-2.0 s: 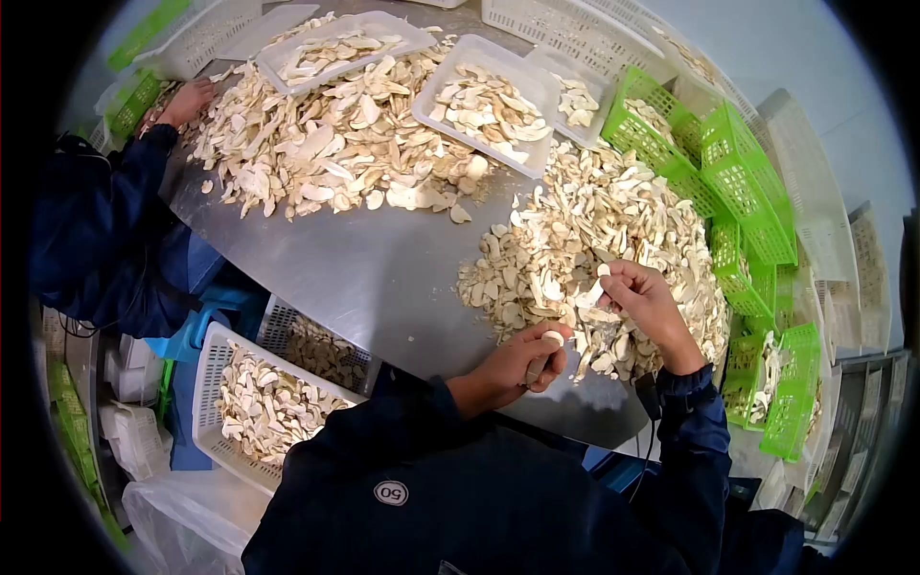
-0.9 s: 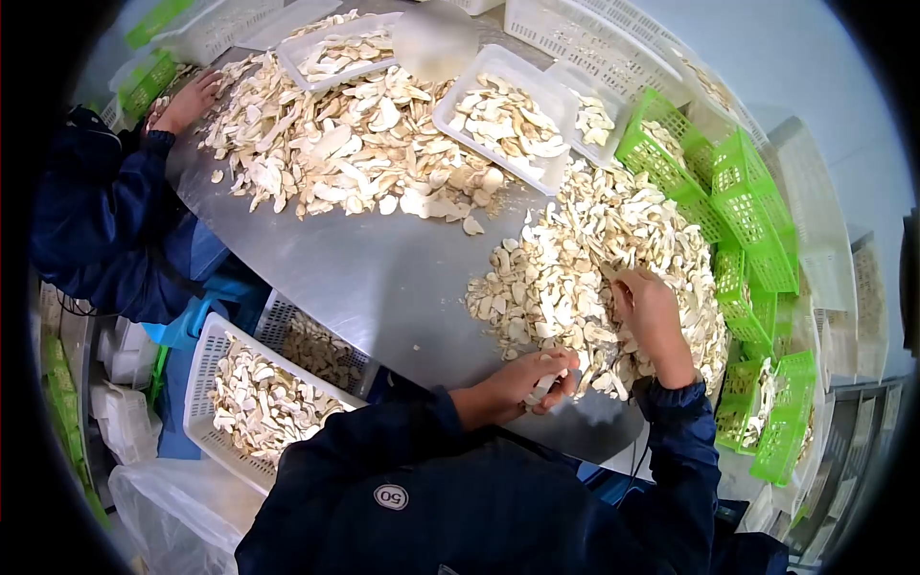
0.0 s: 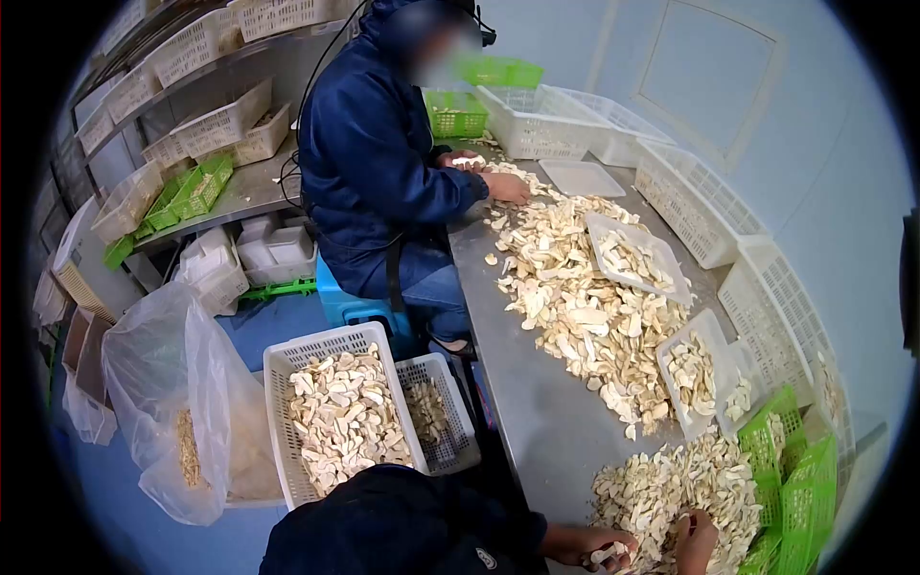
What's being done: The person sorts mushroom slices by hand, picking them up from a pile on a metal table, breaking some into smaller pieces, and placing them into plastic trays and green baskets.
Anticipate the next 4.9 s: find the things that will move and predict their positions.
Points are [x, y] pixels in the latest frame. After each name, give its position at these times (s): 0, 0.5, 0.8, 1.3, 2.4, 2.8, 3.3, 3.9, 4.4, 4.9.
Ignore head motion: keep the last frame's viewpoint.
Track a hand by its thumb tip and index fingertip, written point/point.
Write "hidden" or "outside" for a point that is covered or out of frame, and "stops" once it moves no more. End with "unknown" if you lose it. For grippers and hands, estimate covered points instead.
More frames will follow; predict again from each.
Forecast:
oval mushroom slice: hidden hidden hidden hidden hidden hidden hidden [752, 526] [717, 520] [615, 557]
right hand: [683, 519]/[691, 509] [670, 545]/[672, 547] [690, 526]/[692, 519] [693, 513]/[697, 499] [759, 536]/[760, 529] [690, 511]/[693, 517] [750, 526]/[757, 521] [754, 526]/[753, 527] [722, 528]/[719, 529] [718, 485]/[721, 478]

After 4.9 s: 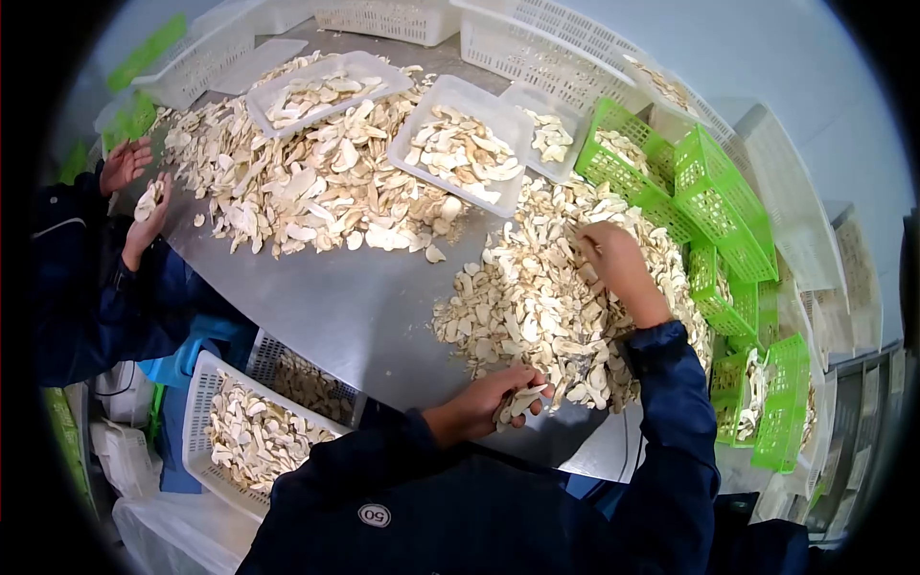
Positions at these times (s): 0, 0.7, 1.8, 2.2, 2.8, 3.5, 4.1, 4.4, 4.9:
handful of mushroom slices: [519, 404] [515, 400] [519, 414] [521, 400] [520, 396] [524, 394] [493, 141] hidden hidden
left hand: [529, 370]/[543, 383] [526, 365]/[544, 378] [539, 386]/[555, 398] [532, 370]/[551, 379] [523, 358]/[552, 370] [520, 356]/[551, 374] [477, 99]/[503, 107] [525, 253]/[540, 247] [570, 410]/[577, 392]
right hand: [585, 243]/[583, 233] [593, 268]/[593, 262] [572, 282]/[579, 280] [571, 350]/[569, 348] [584, 382]/[595, 375] [578, 402]/[578, 379] [599, 368]/[597, 362] [623, 395]/[625, 386] [601, 401]/[613, 378]

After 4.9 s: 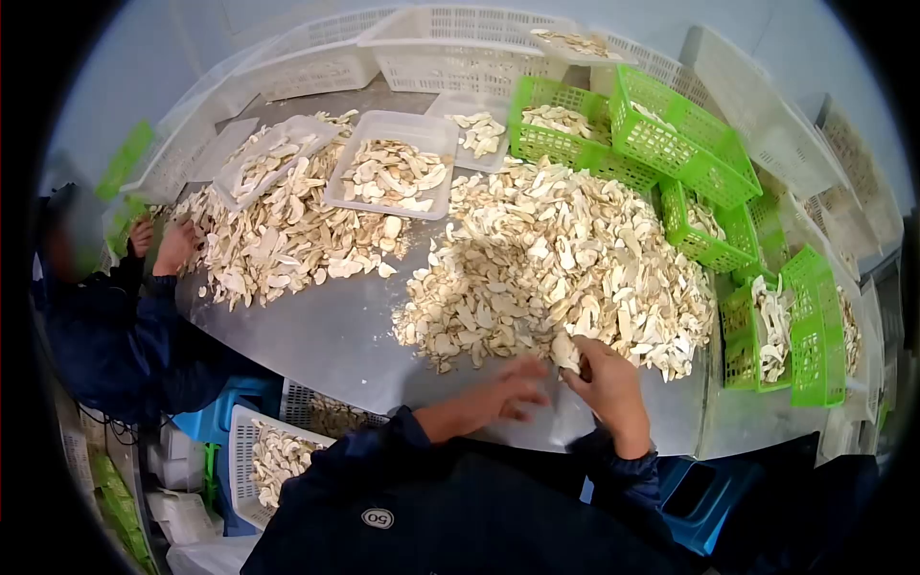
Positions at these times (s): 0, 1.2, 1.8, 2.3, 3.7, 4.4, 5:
broad mushroom slice: [566, 352] [509, 340] [492, 353] hidden hidden hidden hidden
left hand: [532, 386]/[544, 367] [497, 359]/[507, 360] [487, 359]/[494, 366] [480, 366]/[473, 376] [493, 366]/[502, 365] [492, 372]/[502, 365] [486, 361]/[490, 372]
right hand: [570, 372]/[578, 345] [515, 338]/[514, 321] [488, 361]/[506, 354] [619, 331]/[632, 305] [543, 332]/[544, 326] [503, 339]/[513, 321] [557, 312]/[565, 300]

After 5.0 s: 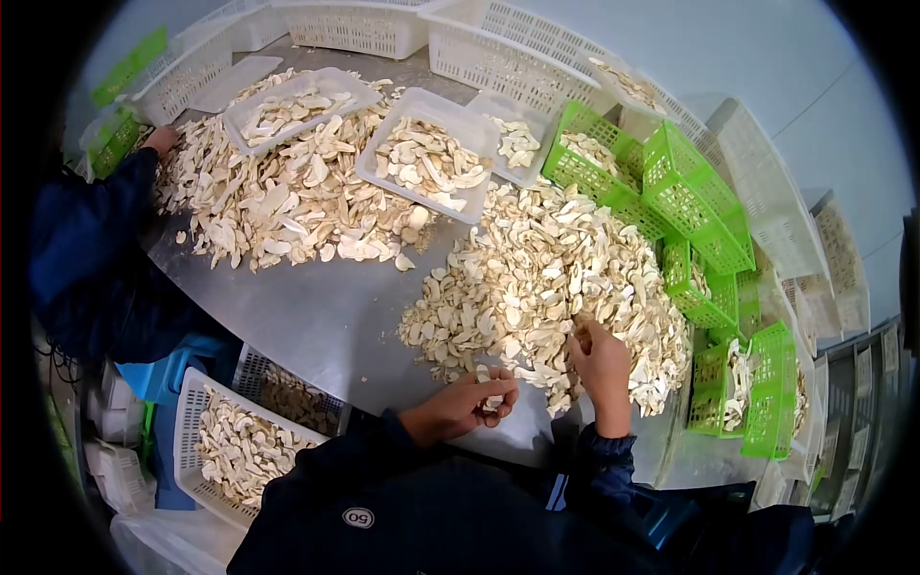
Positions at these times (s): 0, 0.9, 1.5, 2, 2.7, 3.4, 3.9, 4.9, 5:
handful of mushroom slices: [490, 392] [488, 384] [485, 379] [487, 377] [489, 380] [478, 364] [497, 403] [513, 369] [513, 366]
left hand: [509, 380]/[510, 391] [501, 377]/[512, 373] [498, 375]/[509, 362] [498, 379]/[504, 354] [506, 388]/[512, 370] [502, 367]/[509, 339] [506, 372]/[526, 381] [525, 350]/[530, 348] [527, 347]/[533, 346]
right hand: [572, 341]/[581, 331] [562, 349]/[563, 337] [558, 344]/[558, 335] [542, 373]/[554, 369] [538, 364]/[534, 353] [557, 358]/[565, 347] [554, 340]/[558, 322] [585, 293]/[583, 273] [573, 288]/[566, 267]

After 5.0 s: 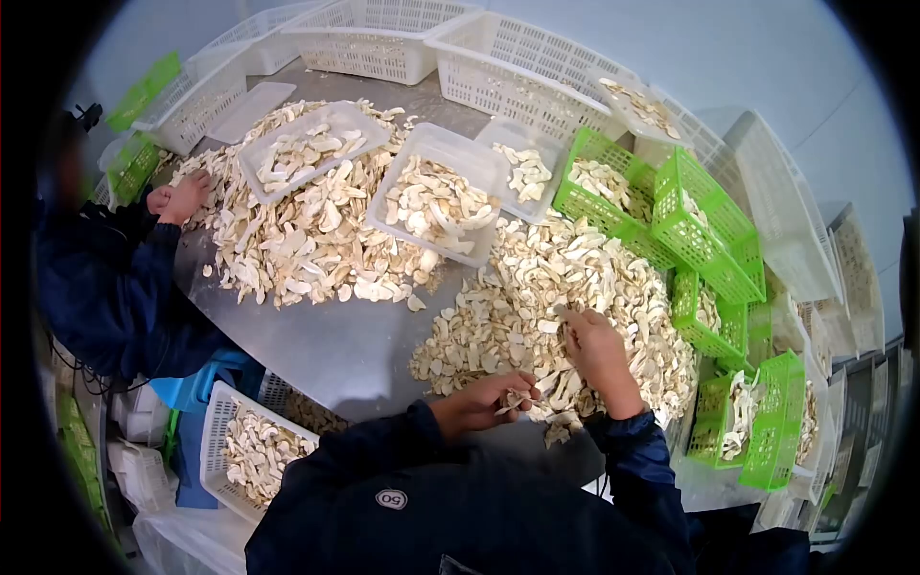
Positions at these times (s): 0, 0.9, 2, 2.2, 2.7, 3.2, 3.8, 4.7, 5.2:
long curved mushroom slice: hidden hidden [552, 276] [562, 279] [554, 287] [567, 304] [557, 313] hidden hidden
left hand: [526, 386]/[532, 385] [523, 362]/[532, 373] [523, 366]/[529, 374] [527, 367]/[532, 375] [524, 367]/[531, 373] [523, 364]/[531, 372] [521, 364]/[530, 369] [511, 367]/[525, 370] [523, 369]/[533, 371]
right hand: [572, 333]/[566, 312] [551, 321]/[551, 315] [562, 285]/[555, 268] [565, 286]/[558, 274] [563, 297]/[554, 272] [573, 307]/[561, 296] [572, 304]/[564, 292] [780, 377]/[775, 369] [640, 322]/[650, 307]

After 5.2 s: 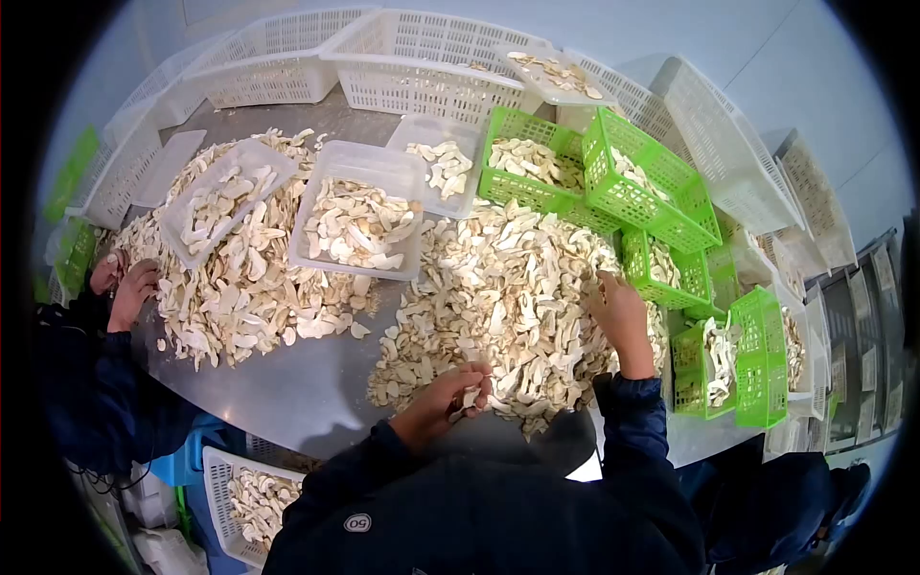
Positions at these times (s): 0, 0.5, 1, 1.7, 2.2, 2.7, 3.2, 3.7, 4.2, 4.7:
long pale mushroom slice: hidden [597, 306] [603, 334] hidden hidden hidden hidden hidden hidden hidden
right hand: [592, 297]/[599, 280] [609, 302]/[598, 304] [615, 326]/[608, 333] [581, 320]/[580, 314] [568, 320]/[569, 312] [500, 319]/[503, 301] [492, 328]/[484, 309] [448, 305]/[435, 296] [473, 279]/[468, 268] [474, 289]/[465, 284]

